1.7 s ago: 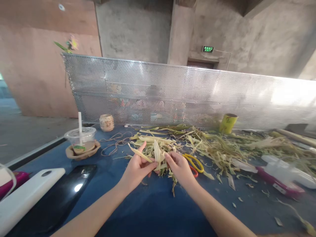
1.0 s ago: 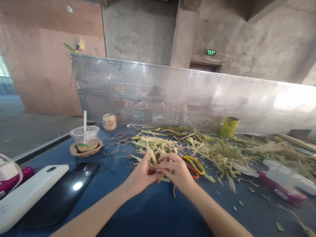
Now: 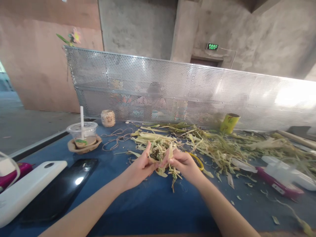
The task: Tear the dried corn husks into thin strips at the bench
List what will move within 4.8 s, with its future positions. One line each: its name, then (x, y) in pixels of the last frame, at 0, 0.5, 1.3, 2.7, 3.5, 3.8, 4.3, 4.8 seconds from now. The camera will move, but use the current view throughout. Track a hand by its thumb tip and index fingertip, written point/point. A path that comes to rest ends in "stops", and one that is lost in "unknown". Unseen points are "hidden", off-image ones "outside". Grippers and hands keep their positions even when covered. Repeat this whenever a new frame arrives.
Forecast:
pale dried corn husk strips: (164, 165) (160, 165) (159, 167) (160, 163) (162, 161) (162, 158) (165, 158) (167, 153)
left hand: (159, 161)/(149, 142) (158, 159)/(147, 141) (159, 160)/(148, 142) (159, 164)/(150, 141) (159, 162)/(146, 139) (159, 162)/(143, 136) (160, 160)/(139, 133) (158, 158)/(143, 132)
right hand: (168, 159)/(165, 170) (166, 163)/(169, 171) (162, 162)/(164, 168) (164, 161)/(156, 149) (157, 171)/(159, 144) (157, 166)/(157, 155) (159, 164)/(159, 159) (168, 152)/(169, 153)

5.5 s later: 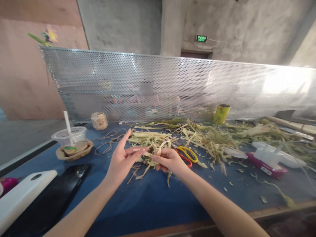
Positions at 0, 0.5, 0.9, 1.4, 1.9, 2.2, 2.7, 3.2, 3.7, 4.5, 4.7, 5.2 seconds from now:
pale dried corn husk strips: (151, 155) (150, 153) (148, 154) (153, 157) (154, 156) (152, 160) (154, 155) (152, 158) (152, 156) (153, 160) (154, 158) (152, 161)
left hand: (145, 149)/(129, 131) (151, 156)/(138, 134) (150, 156)/(139, 135) (149, 155)/(135, 135) (150, 156)/(132, 136) (155, 163)/(134, 138) (154, 159)/(134, 136) (151, 156)/(137, 139) (149, 153)/(139, 138) (147, 159)/(134, 134) (147, 157)/(137, 133) (151, 166)/(134, 136)
right hand: (152, 156)/(154, 160) (153, 157)/(157, 149) (156, 159)/(156, 144) (148, 163)/(146, 156) (152, 156)/(152, 155) (151, 160)/(153, 155) (158, 149)/(150, 153) (155, 153)/(145, 151) (159, 147)/(151, 151) (150, 161)/(145, 165) (149, 162)/(147, 168) (148, 163)/(151, 167)

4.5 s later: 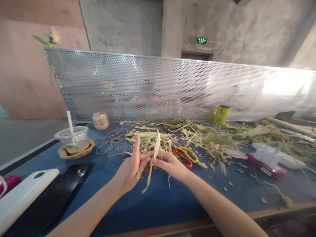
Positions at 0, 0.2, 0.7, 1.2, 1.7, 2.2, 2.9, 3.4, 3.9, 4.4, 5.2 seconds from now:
left hand: (149, 158)/(136, 134) (148, 156)/(138, 133) (152, 166)/(135, 136) (159, 170)/(141, 145) (157, 165)/(139, 136) (148, 155)/(131, 131) (153, 160)/(139, 133) (149, 152)/(135, 132) (146, 148)/(130, 129) (149, 154)/(136, 132) (151, 156)/(140, 139)
right hand: (151, 160)/(146, 164) (150, 161)/(148, 167) (149, 162)/(152, 166) (153, 157)/(154, 160) (159, 151)/(156, 152) (155, 159)/(158, 154) (159, 163)/(163, 170) (161, 160)/(167, 168) (163, 159)/(169, 168) (156, 153)/(157, 161) (159, 152)/(164, 157)

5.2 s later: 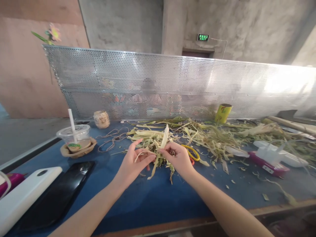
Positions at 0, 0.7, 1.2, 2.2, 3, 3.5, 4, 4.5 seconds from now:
pale dried corn husk strips: (159, 153) (158, 153) (158, 155) (154, 152) (150, 152) (150, 155) (154, 155) (155, 154)
left hand: (154, 154)/(142, 138) (157, 156)/(143, 138) (158, 157)/(141, 135) (152, 153)/(135, 132) (151, 151)/(136, 136) (155, 159)/(144, 134) (154, 155)/(136, 131) (156, 157)/(140, 135)
right hand: (161, 150)/(166, 155) (160, 147)/(164, 153) (158, 152)/(162, 148) (157, 151)/(158, 153) (155, 161)/(152, 162) (159, 155)/(151, 153) (159, 154)/(153, 150) (158, 154)/(156, 148)

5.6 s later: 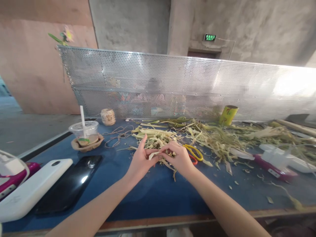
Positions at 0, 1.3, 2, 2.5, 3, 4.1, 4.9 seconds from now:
left hand: (162, 154)/(144, 135) (161, 151)/(148, 139) (160, 151)/(158, 143) (163, 153)/(161, 153) (162, 153)/(160, 150) (160, 150)/(155, 140) (159, 151)/(150, 138)
right hand: (160, 153)/(159, 154) (167, 154)/(159, 155) (166, 154)/(167, 159) (165, 159)/(166, 161) (162, 158)/(160, 161) (161, 152)/(162, 152) (163, 154)/(162, 151)

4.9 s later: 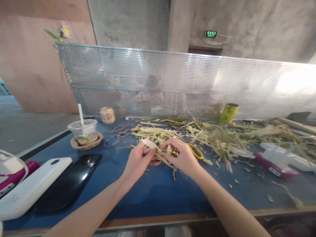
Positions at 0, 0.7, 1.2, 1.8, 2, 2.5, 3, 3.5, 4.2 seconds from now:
left hand: (159, 149)/(150, 136) (158, 148)/(149, 136) (159, 148)/(149, 134) (161, 155)/(148, 133) (160, 153)/(145, 130) (160, 154)/(146, 129) (162, 153)/(143, 128) (162, 153)/(144, 130) (161, 153)/(146, 132)
right hand: (163, 153)/(162, 149) (162, 152)/(166, 150) (165, 147)/(169, 154) (160, 153)/(167, 155) (162, 151)/(169, 152) (166, 145)/(172, 147) (169, 144)/(173, 148) (161, 154)/(165, 158) (164, 147)/(167, 152)

